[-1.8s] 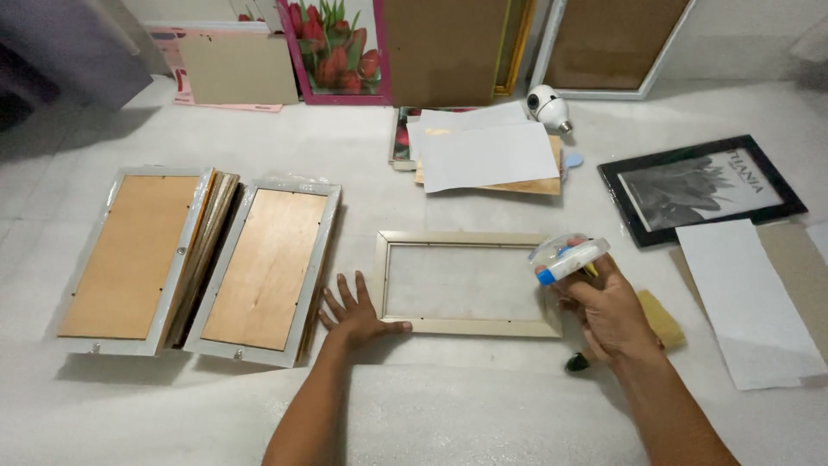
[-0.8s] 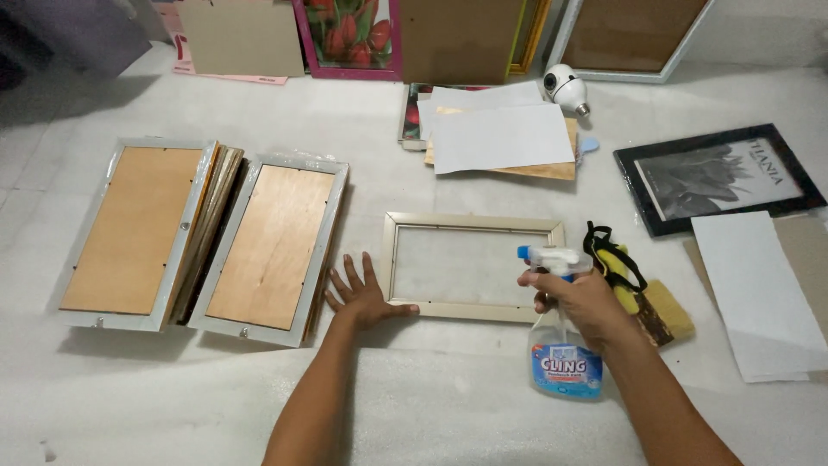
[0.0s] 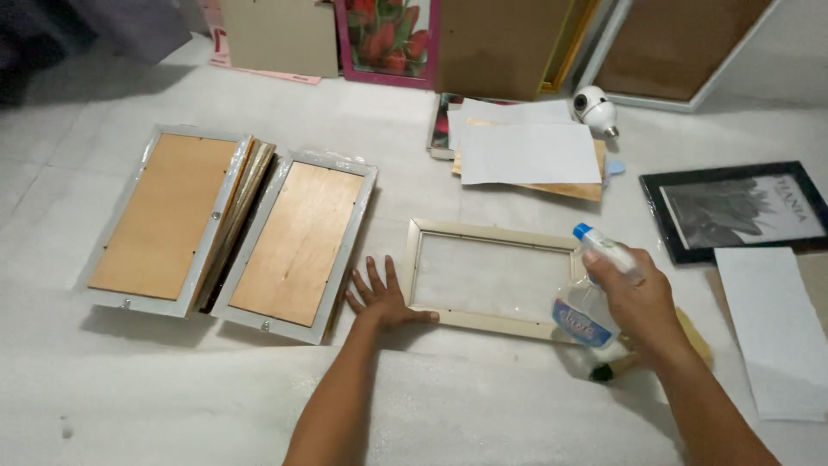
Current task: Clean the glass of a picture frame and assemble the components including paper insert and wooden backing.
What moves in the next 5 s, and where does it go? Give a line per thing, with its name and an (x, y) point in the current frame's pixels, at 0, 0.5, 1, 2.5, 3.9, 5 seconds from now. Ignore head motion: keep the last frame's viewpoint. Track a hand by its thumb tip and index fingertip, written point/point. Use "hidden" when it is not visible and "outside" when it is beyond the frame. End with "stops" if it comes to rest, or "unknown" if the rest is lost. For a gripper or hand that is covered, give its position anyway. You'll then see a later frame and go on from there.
Cling glass cleaner spray bottle: (591, 295) (431, 138) (406, 147) stops
yellow cloth with black trim: (632, 287) (632, 287) (632, 287) (463, 272) (442, 282) (462, 271)
right hand: (592, 257)/(604, 253) (459, 142)/(469, 148) (443, 164)/(451, 176) (473, 302)/(450, 270) (421, 300)/(426, 292) (444, 279)/(450, 272)

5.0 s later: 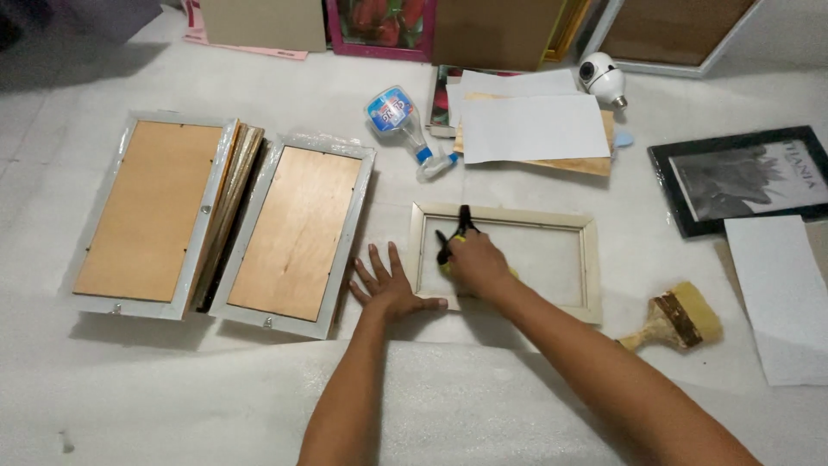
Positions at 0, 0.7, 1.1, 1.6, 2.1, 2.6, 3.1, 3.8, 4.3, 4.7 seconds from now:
yellow cloth with black trim: (466, 252) (485, 268) (482, 247) (567, 254) (467, 245) (567, 256) (468, 247) (463, 260) (476, 254) (499, 253)
right hand: (448, 261)/(453, 254) (470, 285)/(468, 278) (469, 258)/(465, 252) (562, 274)/(562, 266) (450, 254)/(450, 247) (562, 258)/(567, 267) (451, 260)/(451, 244) (448, 278)/(448, 267) (462, 265)/(456, 258) (487, 272)/(493, 260)

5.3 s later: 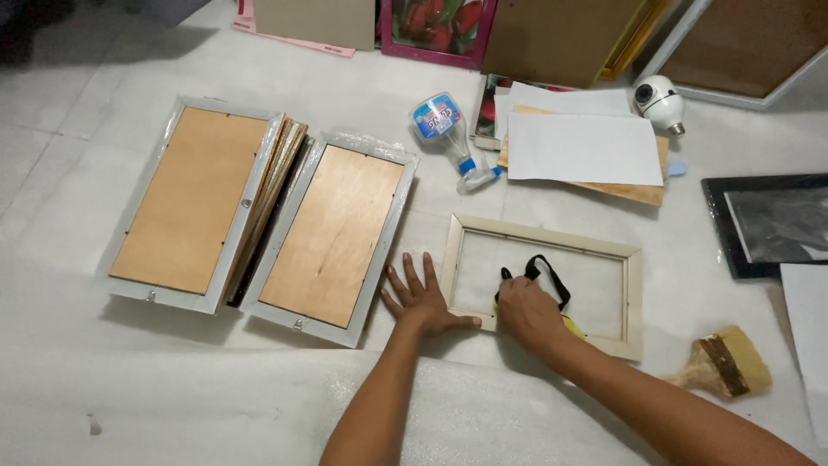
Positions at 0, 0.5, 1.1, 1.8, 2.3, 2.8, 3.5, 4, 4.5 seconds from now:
yellow cloth with black trim: (537, 296) (540, 288) (566, 264) (579, 279) (590, 301) (605, 264) (599, 287) (530, 274) (491, 267)
right hand: (511, 296)/(515, 289) (511, 299)/(505, 286) (540, 271)/(528, 253) (558, 292)/(546, 273) (564, 321)/(551, 301) (591, 281)/(587, 258) (588, 280)/(594, 268) (508, 275)/(516, 269) (470, 278)/(468, 273)

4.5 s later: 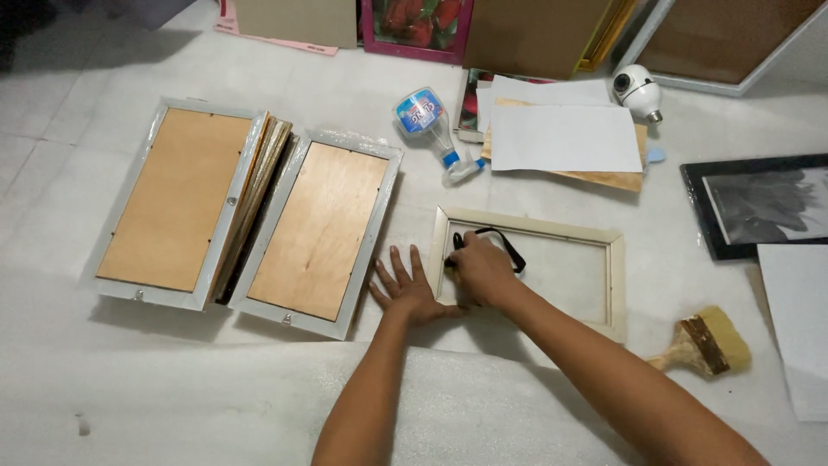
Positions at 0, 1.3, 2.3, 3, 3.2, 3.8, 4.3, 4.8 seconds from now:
yellow cloth with black trim: (480, 259) (480, 237) (490, 258) (571, 263) (533, 253) (570, 258) (586, 274) (564, 274)
right hand: (459, 270)/(457, 266) (463, 248)/(454, 235) (473, 285)/(456, 267) (560, 266)/(553, 251) (516, 258)/(513, 240) (562, 272)/(552, 251) (569, 279)/(615, 255) (549, 300)/(553, 268)

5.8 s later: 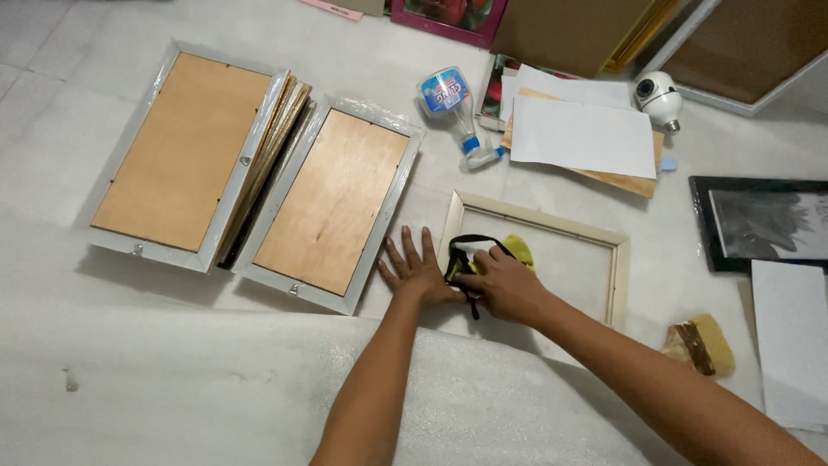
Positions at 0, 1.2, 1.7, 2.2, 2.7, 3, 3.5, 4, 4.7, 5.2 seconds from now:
yellow cloth with black trim: (486, 264) (501, 252) (594, 284) (486, 246) (516, 271) (597, 291) (651, 299) (667, 312) stops
left hand: (470, 295)/(421, 229) (474, 298)/(423, 228) (475, 298)/(421, 227) (475, 296)/(422, 229) (471, 296)/(419, 228) (473, 297)/(421, 228) (469, 295)/(419, 226) (465, 291)/(414, 223) (522, 232)/(477, 186) (580, 215)/(568, 185)
right hand: (477, 299)/(458, 277) (480, 267)/(482, 234) (589, 281)/(596, 276) (473, 248)/(472, 219) (514, 296)/(493, 274) (605, 308)/(585, 282) (646, 312)/(677, 268) (595, 332)/(599, 304) (611, 319)/(608, 290) (625, 313)/(616, 288)

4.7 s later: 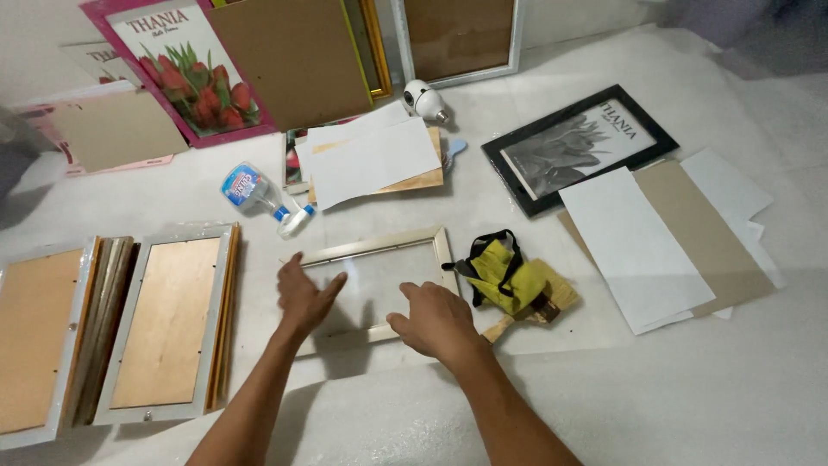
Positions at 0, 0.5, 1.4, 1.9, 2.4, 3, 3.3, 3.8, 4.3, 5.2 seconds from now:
stack of white papers with wooden backing board: (373, 159) (373, 159) (373, 134) (372, 130) (366, 135) (372, 135) (379, 130) (379, 158) stops
white paper insert: hidden hidden hidden hidden hidden hidden (313, 128) (368, 256) (377, 318) (374, 322)
left hand: (347, 271)/(302, 251) (417, 228)/(400, 207) (402, 189)/(376, 151) (368, 174)/(381, 150) (356, 172)/(351, 168) (351, 169)/(341, 168) (349, 146)/(341, 139) (314, 260)/(316, 260) (322, 360)/(326, 354) (353, 364)/(363, 356)
right hand: (395, 318)/(408, 290) (404, 308)/(415, 285) (397, 307)/(408, 284) (391, 310)/(401, 287) (390, 314)/(399, 291) (392, 316)/(400, 291) (393, 314)/(403, 290) (408, 257)/(414, 269) (440, 305)/(438, 284) (447, 314)/(463, 338)

